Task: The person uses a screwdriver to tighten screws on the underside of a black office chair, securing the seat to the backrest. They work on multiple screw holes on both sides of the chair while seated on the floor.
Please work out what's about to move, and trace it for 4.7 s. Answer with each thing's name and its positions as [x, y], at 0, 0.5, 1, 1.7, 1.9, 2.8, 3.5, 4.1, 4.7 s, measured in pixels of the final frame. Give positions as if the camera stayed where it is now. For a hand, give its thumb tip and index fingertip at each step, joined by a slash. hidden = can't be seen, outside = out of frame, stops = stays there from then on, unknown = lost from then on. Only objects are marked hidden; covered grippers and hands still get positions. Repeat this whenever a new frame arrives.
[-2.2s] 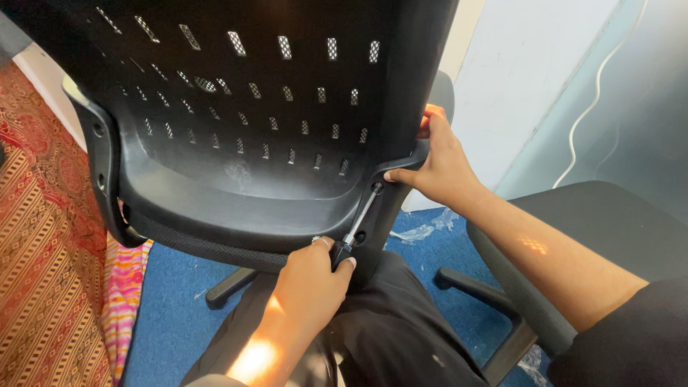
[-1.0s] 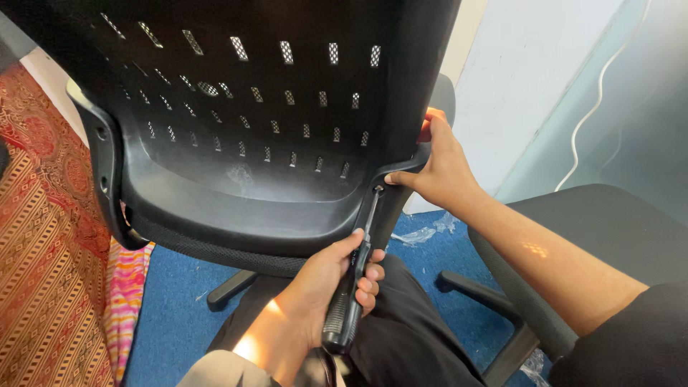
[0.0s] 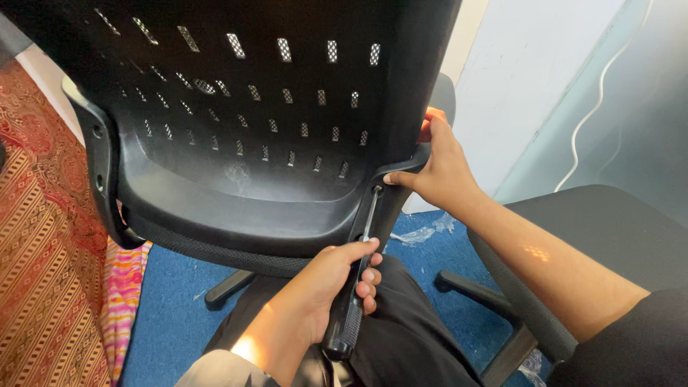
black-handled screwdriver: [357, 271] [349, 260] [358, 255] [358, 270] [356, 267] [352, 264] [354, 230] [346, 266] [348, 232]
left hand: [374, 240]/[374, 261] [359, 230]/[362, 250] [361, 254]/[365, 259] [366, 245]/[373, 270] [353, 245]/[374, 262] [363, 241]/[371, 261] [352, 250]/[342, 226] [358, 242]/[366, 264] [339, 247]/[331, 251]

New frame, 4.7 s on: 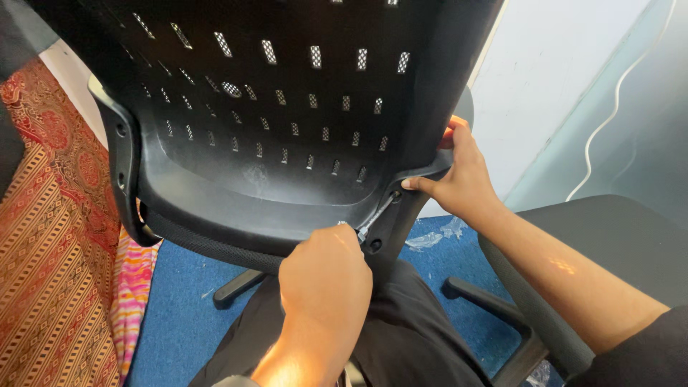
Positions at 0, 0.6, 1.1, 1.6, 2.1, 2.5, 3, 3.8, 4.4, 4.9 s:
black-handled screwdriver: [359, 236] [355, 267] [367, 251] [359, 234] [368, 275] [367, 271] [377, 245] [362, 267] [376, 253] [385, 259]
left hand: [350, 251]/[342, 254] [364, 246]/[372, 267] [372, 260]/[355, 267] [346, 246]/[344, 250] [376, 251]/[387, 274] [375, 243]/[380, 270] [374, 269]/[366, 269] [363, 243]/[397, 259] [385, 268]/[375, 291] [398, 257]/[386, 285]
right hand: [404, 185]/[438, 119] [407, 185]/[439, 120] [405, 186]/[437, 122] [407, 187]/[440, 122] [406, 185]/[439, 119] [407, 185]/[438, 121] [406, 185]/[436, 123] [403, 186]/[434, 120] [407, 185]/[436, 120] [426, 182]/[473, 137]

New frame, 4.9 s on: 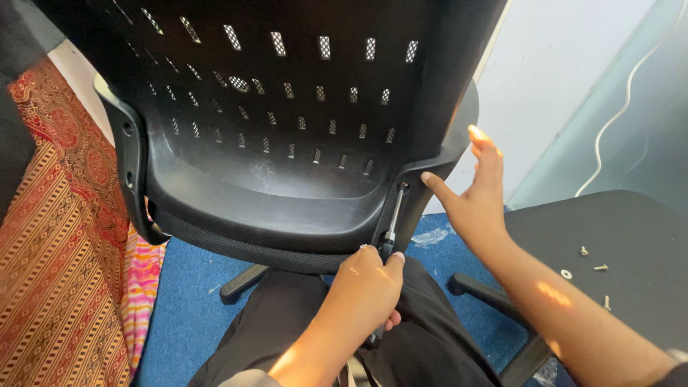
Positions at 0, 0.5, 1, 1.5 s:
black-handled screwdriver: [385, 254] [442, 258] [456, 271] [456, 275]
left hand: [398, 252]/[387, 279] [452, 261]/[442, 274] [414, 186]/[412, 174] [432, 152]/[444, 151]
right hand: [425, 178]/[471, 132] [437, 240]/[423, 252] [449, 268]/[450, 276] [451, 270]/[448, 283]

